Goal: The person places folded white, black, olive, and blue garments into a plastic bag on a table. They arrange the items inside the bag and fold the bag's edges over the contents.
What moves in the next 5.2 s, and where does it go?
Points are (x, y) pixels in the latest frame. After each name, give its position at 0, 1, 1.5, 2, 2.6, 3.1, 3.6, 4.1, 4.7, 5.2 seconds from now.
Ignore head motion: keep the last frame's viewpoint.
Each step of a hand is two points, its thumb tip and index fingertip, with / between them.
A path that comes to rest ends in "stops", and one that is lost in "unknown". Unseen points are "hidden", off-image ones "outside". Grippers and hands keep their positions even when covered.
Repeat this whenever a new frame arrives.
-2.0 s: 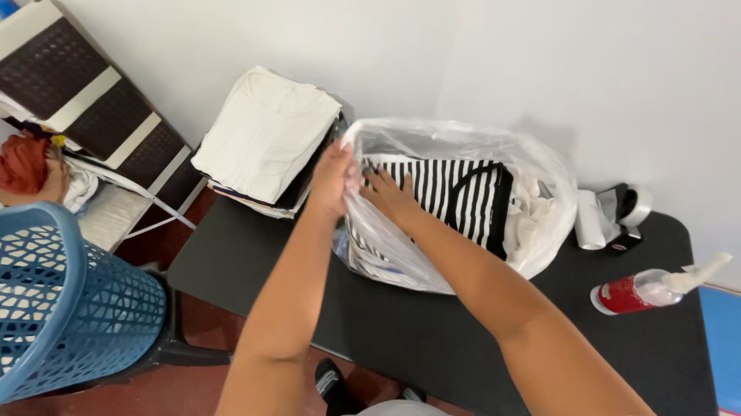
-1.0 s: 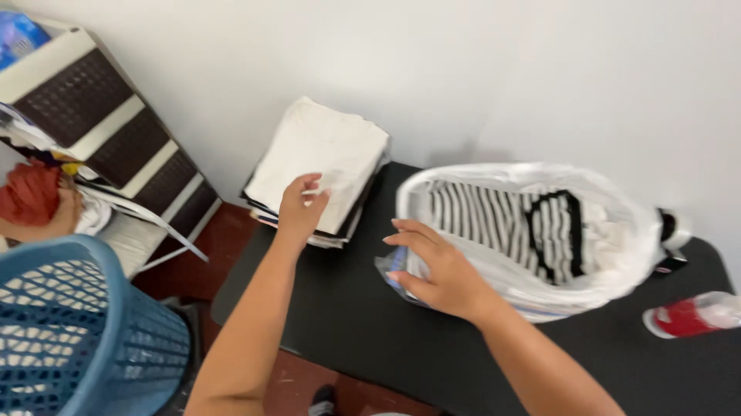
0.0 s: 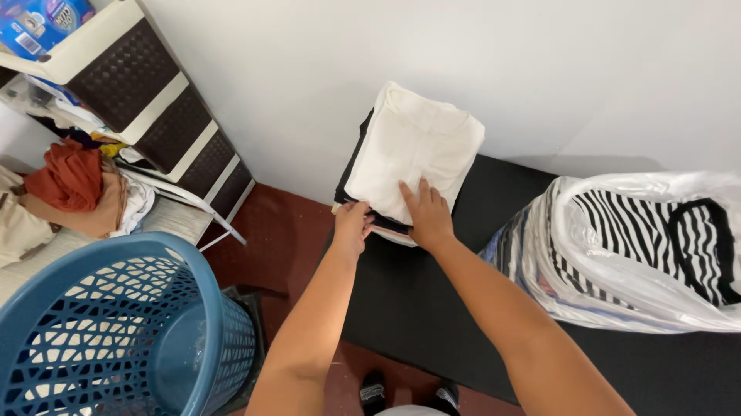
clear plastic bag: (625, 257) (625, 257) (625, 257) (625, 257) (625, 257) (625, 257) (625, 257) (574, 282) (584, 279) (566, 280)
folded white garments: (415, 150) (408, 163) (387, 216) (459, 165) (703, 221) (657, 230) (664, 237) (649, 235) (639, 234) (672, 238)
left hand: (367, 202)/(356, 203) (373, 194)/(373, 200) (332, 239)/(340, 242) (347, 180)/(350, 182) (595, 188)/(588, 191) (610, 214)/(574, 197) (630, 211)/(575, 180) (556, 164)/(538, 151) (585, 164)/(593, 157) (541, 196)/(524, 205)
right hand: (411, 232)/(405, 182) (437, 219)/(440, 186) (458, 198)/(428, 207) (585, 187)/(548, 190) outside outside outside (607, 215)/(625, 174) (588, 211)/(587, 184) (603, 236)/(604, 200)

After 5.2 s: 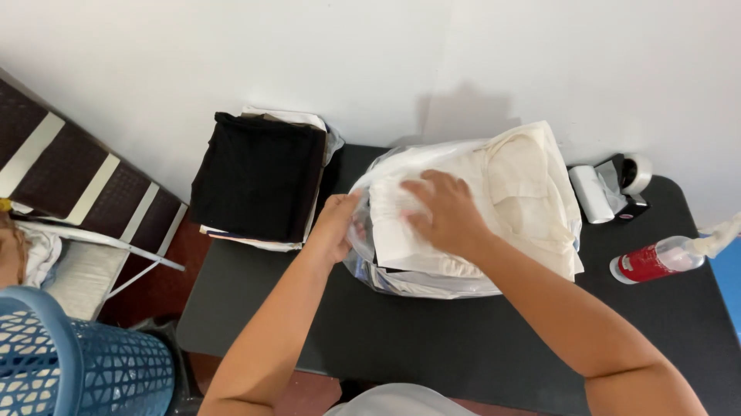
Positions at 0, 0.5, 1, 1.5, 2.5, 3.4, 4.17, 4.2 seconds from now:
clear plastic bag: (434, 260) (439, 252) (439, 240) (452, 228) (450, 229) (456, 220) (450, 232) (451, 230)
folded white garments: (475, 208) (473, 204) (479, 196) (479, 196) (469, 206) (516, 235) stops
left hand: (356, 191)/(353, 201) (366, 198)/(362, 197) (348, 175)/(349, 192) (380, 192)/(357, 188) (527, 241)/(545, 197) (365, 196)/(363, 190) (347, 175)/(356, 176) (346, 173)/(355, 173)
right hand: (408, 220)/(402, 185) (400, 225)/(373, 205) (436, 295)/(439, 255) (598, 248)/(603, 250) (587, 169)/(593, 165) (572, 186)/(577, 175) (563, 216)/(597, 177) (551, 210)/(577, 164)

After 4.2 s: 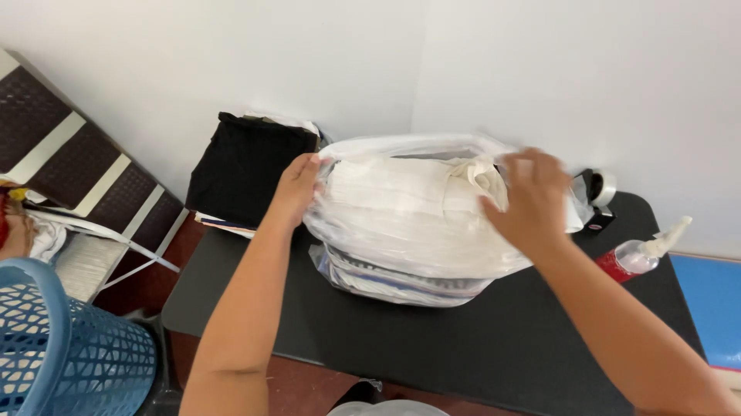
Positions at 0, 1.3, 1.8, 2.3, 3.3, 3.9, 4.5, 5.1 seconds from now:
folded black garments: (248, 169) (248, 169) (248, 169) (248, 169) (239, 166) (236, 158) (234, 158) (186, 194)
left hand: (313, 157)/(323, 160) (327, 180)/(334, 181) (306, 179)/(307, 178) (294, 159)/(293, 147) (224, 205)/(234, 214) (227, 188)/(235, 205) (214, 160)/(229, 170) (109, 195)/(134, 196)
right hand: (486, 201)/(504, 160) (451, 216)/(454, 185) (473, 285)/(464, 287) (361, 247)/(366, 213) (236, 198)/(225, 178) (238, 191)/(240, 171) (280, 197)/(276, 205) (263, 169)/(258, 169)

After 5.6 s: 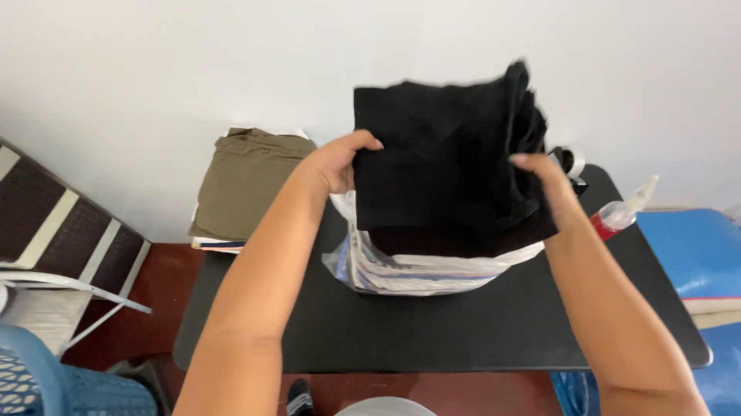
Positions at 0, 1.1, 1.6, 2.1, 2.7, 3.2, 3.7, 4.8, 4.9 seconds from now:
clear plastic bag: (428, 268) (478, 245) (457, 238) (451, 251) (471, 254) (464, 240) (468, 241) (434, 226) (437, 223)
folded black garments: (449, 164) (475, 180) (469, 193) (470, 199) (478, 198) (469, 193) (469, 193) (461, 194) (459, 193)
left hand: (374, 145)/(381, 150) (391, 165)/(389, 133) (374, 130)/(376, 132) (369, 205)/(361, 204) (400, 233)/(393, 220) (370, 180)/(373, 180) (370, 178)/(390, 175) (538, 196)/(525, 165) (539, 201)/(529, 170)
right hand: (523, 152)/(514, 156) (447, 150)/(460, 111) (419, 197)/(416, 157) (429, 179)/(438, 157) (436, 245)/(412, 194) (457, 269)/(448, 260) (589, 240)/(586, 235) (521, 150)/(518, 150) (527, 142)/(526, 140)

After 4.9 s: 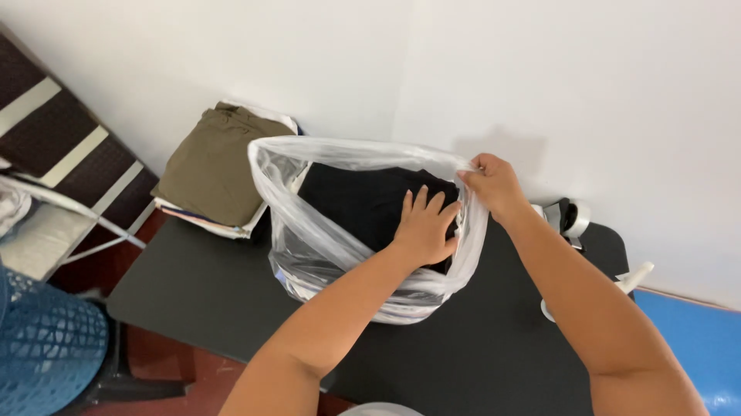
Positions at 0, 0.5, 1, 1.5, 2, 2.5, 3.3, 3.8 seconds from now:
folded black garments: (377, 210) (377, 215) (356, 206) (355, 200) (349, 210) stops
left hand: (455, 241)/(456, 205) (372, 176)/(366, 169) (263, 158)/(264, 154) (266, 157)/(253, 133) (268, 189)/(271, 147) (220, 189)/(202, 164) (189, 197)/(189, 187) (182, 176)/(184, 181)
right hand: (463, 174)/(465, 173) (468, 189)/(466, 172) (291, 216)/(273, 193) (279, 222)/(280, 194) (390, 311)/(387, 293) (299, 304)/(296, 246) (188, 227)/(201, 191) (228, 201)/(227, 189)

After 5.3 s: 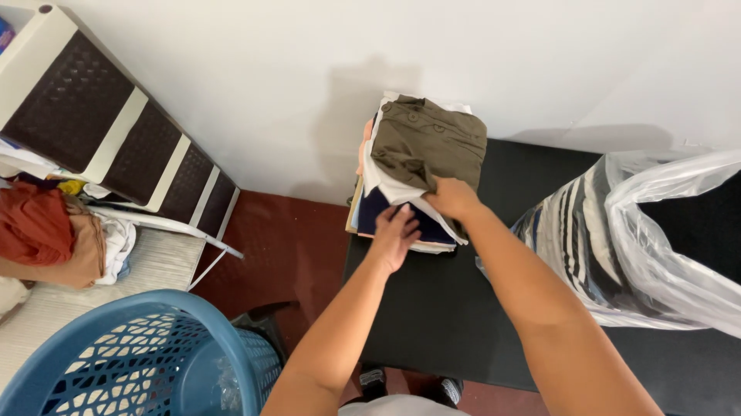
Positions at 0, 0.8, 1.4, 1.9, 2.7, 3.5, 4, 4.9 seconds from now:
clear plastic bag: (625, 243) (625, 243) (625, 243) (625, 243) (625, 243) (647, 329) (687, 331) (724, 324)
folded olive garment bundle: (428, 148) (417, 201) (400, 265) outside (708, 233) outside outside outside
left hand: (405, 206)/(390, 210) (376, 231)/(383, 229) (323, 284)/(328, 267) (636, 168)/(633, 175) (641, 205)/(611, 201) (599, 191)/(585, 162) (656, 174)/(659, 165) (669, 280)/(646, 274)
right hand: (426, 196)/(430, 189) (506, 209)/(453, 227) (539, 215)/(498, 200) outside outside (678, 257)/(680, 192) (685, 250)/(663, 201) (729, 339)/(700, 263)

